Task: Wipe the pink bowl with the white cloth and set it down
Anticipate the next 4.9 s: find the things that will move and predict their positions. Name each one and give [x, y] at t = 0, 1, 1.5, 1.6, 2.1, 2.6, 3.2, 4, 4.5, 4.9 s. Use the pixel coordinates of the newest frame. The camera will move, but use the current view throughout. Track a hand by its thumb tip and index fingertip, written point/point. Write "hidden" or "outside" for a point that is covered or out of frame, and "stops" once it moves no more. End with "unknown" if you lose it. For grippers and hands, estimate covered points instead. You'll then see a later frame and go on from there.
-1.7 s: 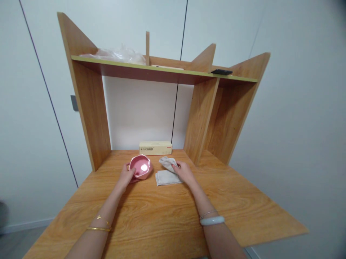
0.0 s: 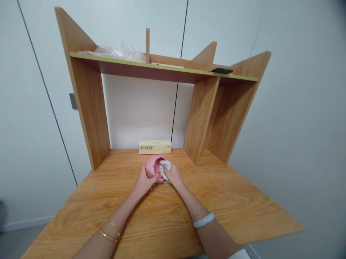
right hand: [165, 168]/[165, 160] [165, 166]/[168, 157] [166, 167]/[171, 157] [167, 168]/[171, 157] [167, 167]/[171, 157] [166, 167]/[173, 156] [166, 165]/[169, 157] [167, 168]/[171, 157] [167, 165]/[169, 157] [166, 167]/[173, 156]

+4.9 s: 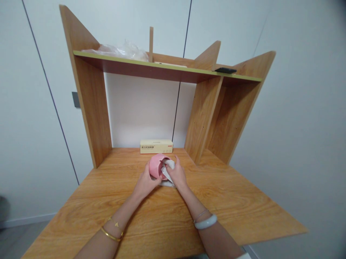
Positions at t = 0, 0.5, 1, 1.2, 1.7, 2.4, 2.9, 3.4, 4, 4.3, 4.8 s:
pink bowl: [158, 167] [161, 171] [161, 166] [159, 167] [161, 171] [158, 166] [160, 172] [159, 165] [158, 169] [148, 164] [134, 156]
white cloth: [168, 173] [170, 172] [169, 173] [168, 173] [171, 173] [168, 175] [170, 173] [169, 175] [170, 174] [167, 173] [153, 177]
left hand: [162, 177]/[153, 161] [161, 180]/[155, 161] [163, 176]/[151, 159] [162, 176]/[151, 158] [160, 180]/[156, 158] [163, 175]/[152, 158] [160, 177]/[154, 159] [164, 176]/[150, 158] [159, 176]/[153, 163] [145, 165]/[144, 168] [133, 160]/[133, 163]
right hand: [168, 166]/[175, 156] [167, 166]/[174, 156] [170, 165]/[172, 157] [169, 166]/[173, 157] [168, 166]/[175, 151] [168, 165]/[172, 156] [168, 166]/[175, 153] [170, 165]/[173, 156] [168, 164]/[177, 153] [174, 158]/[178, 153] [153, 168]/[161, 162]

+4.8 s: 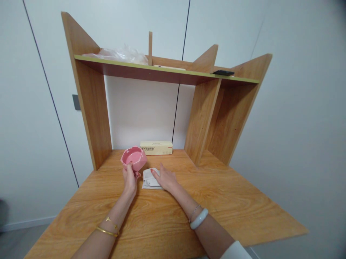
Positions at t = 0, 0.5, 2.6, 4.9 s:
pink bowl: [134, 158] [149, 160] [186, 165] [186, 165]
white cloth: [153, 179] [156, 182] [162, 178] [196, 182]
left hand: [133, 162]/[133, 165] [147, 164]/[143, 165] [156, 171]/[157, 171] [154, 179]/[155, 176]
right hand: [153, 170]/[161, 163] [156, 162]/[159, 157] [169, 173]/[160, 170] [203, 174]/[200, 175]

